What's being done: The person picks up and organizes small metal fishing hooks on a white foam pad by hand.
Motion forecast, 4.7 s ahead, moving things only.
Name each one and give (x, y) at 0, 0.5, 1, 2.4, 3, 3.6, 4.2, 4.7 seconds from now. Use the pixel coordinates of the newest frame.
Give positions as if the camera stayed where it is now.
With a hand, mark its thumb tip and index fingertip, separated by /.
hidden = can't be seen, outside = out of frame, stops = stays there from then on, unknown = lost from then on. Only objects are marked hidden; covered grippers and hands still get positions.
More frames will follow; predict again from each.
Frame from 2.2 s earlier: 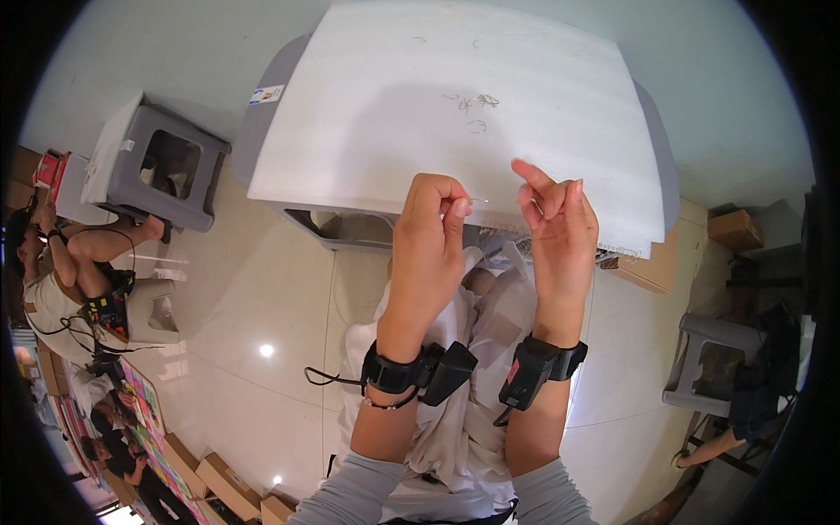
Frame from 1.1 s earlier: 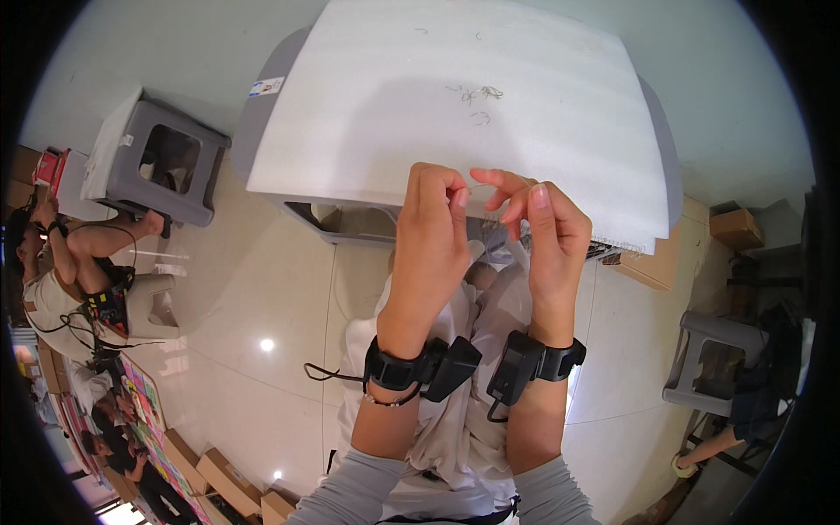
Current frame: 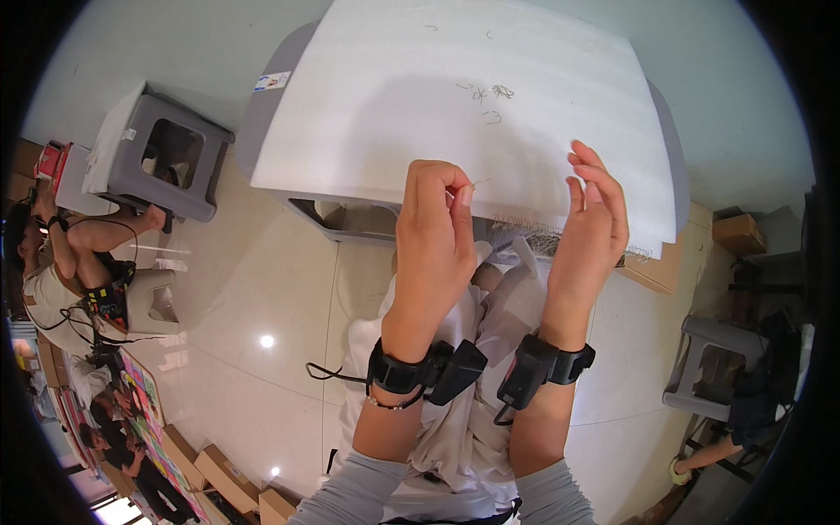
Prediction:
left hand: (463, 185)/(460, 186) (452, 182)/(450, 181) (473, 189)/(467, 190) (479, 191)/(475, 193) (465, 186)/(461, 190) (467, 184)/(461, 187) (477, 193)/(475, 190) (474, 193)/(471, 193)
right hand: (588, 184)/(574, 167) (659, 226)/(669, 205) (543, 193)/(544, 165) (532, 188)/(542, 163) (596, 195)/(585, 184) (619, 202)/(617, 176) (498, 196)/(504, 176) (564, 179)/(566, 180)

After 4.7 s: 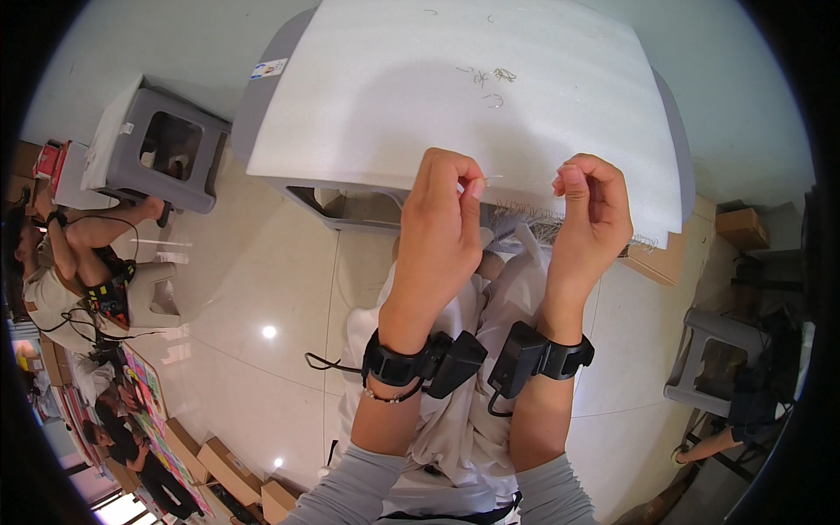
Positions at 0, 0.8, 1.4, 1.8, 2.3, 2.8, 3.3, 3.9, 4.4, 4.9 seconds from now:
small metal fishing hook with thin line: (490, 177) (491, 182) (499, 191) (472, 179) (500, 200) (504, 204) (477, 182) (489, 189) (461, 174) (460, 174)
left hand: (475, 178)/(472, 178) (478, 181)/(478, 183) (482, 193)/(481, 188) (457, 178)/(456, 179) (481, 199)/(484, 200) (488, 203)/(487, 200) (462, 183)/(459, 184) (474, 189)/(474, 189) (444, 177)/(444, 174) (442, 179)/(443, 176)
right hand: (568, 164)/(571, 165) (539, 177)/(540, 167) (524, 179)/(529, 180) (500, 201)/(504, 210) (537, 178)/(528, 193) (543, 177)/(534, 191) (526, 188)/(514, 203) (541, 167)/(525, 154) (516, 183)/(520, 175) (527, 178)/(537, 187)

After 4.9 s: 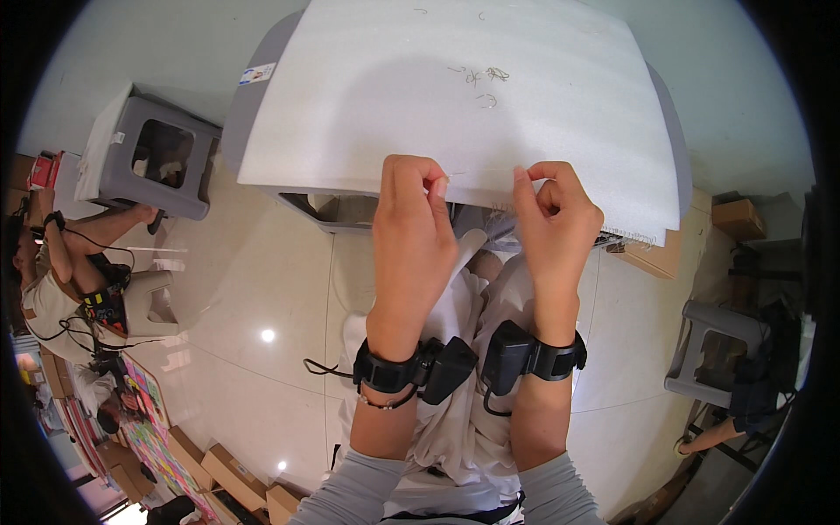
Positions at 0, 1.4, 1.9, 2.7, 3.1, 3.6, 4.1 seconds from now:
small metal fishing hook with thin line: (453, 175) (456, 171) (446, 165) (479, 183) (476, 184) (486, 187) (485, 187)
left hand: (434, 180)/(435, 177) (437, 180)/(437, 177) (427, 174)/(426, 174) (464, 187)/(466, 180) (458, 186)/(461, 178) (457, 195)/(469, 186) (454, 191)/(466, 182)
right hand: (521, 176)/(532, 185) (597, 170)/(597, 146) (639, 194)/(635, 174) (485, 192)/(495, 171) (501, 183)/(511, 171) (488, 186)/(512, 200) (498, 187)/(513, 170)

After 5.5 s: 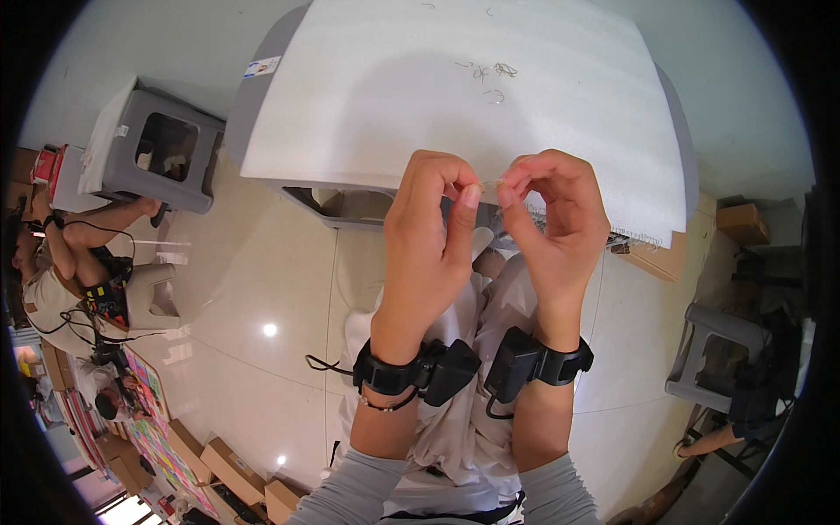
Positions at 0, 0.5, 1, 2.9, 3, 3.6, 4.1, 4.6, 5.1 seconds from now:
right hand: (503, 189)/(525, 160) (506, 190)/(535, 160) (503, 192)/(523, 169) (492, 187)/(499, 180) (492, 187)/(499, 180) (498, 186)/(506, 174) (495, 186)/(502, 176) stops

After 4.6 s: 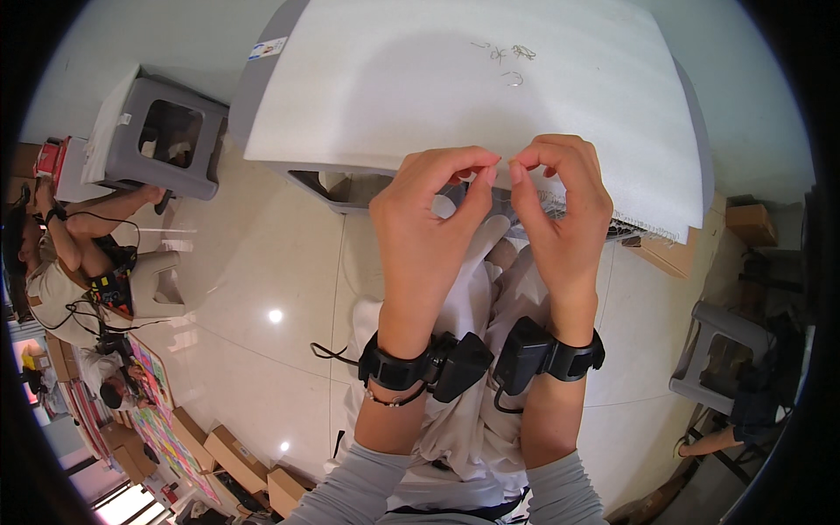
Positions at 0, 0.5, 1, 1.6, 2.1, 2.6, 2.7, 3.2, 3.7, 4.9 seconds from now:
small metal fishing hook with thin line: (503, 161) (502, 162) (493, 154) (483, 159) (492, 154) (504, 159) (498, 157) (500, 161) (497, 157) (504, 163)
right hand: (515, 173)/(526, 165) (512, 174)/(523, 167) (524, 167)/(534, 160) (496, 177)/(494, 166) (502, 171)/(502, 162) (506, 170)/(508, 163) (506, 171)/(508, 161) (504, 174)/(506, 162) (504, 166)/(505, 160) (515, 164)/(520, 162)

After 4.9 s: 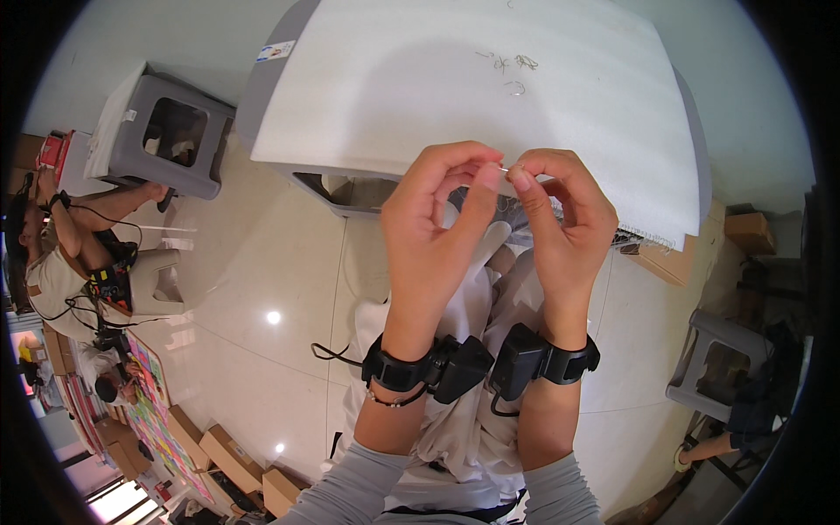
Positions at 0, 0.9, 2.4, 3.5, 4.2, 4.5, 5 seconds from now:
small metal fishing hook with thin line: (505, 169) (512, 169) (507, 168) (520, 183) (521, 183) (532, 193) (530, 195)
left hand: (493, 172)/(491, 154) (495, 176)/(491, 163) (494, 175)/(487, 167) (502, 189)/(500, 181) (489, 187)/(489, 179) (504, 205)/(504, 179) (513, 203)/(507, 174)
right hand: (516, 171)/(521, 168) (529, 168)/(528, 163) (518, 169)/(520, 163) (531, 178)/(537, 174) (539, 178)/(545, 175) (543, 180)/(552, 178) (535, 187)/(547, 186)

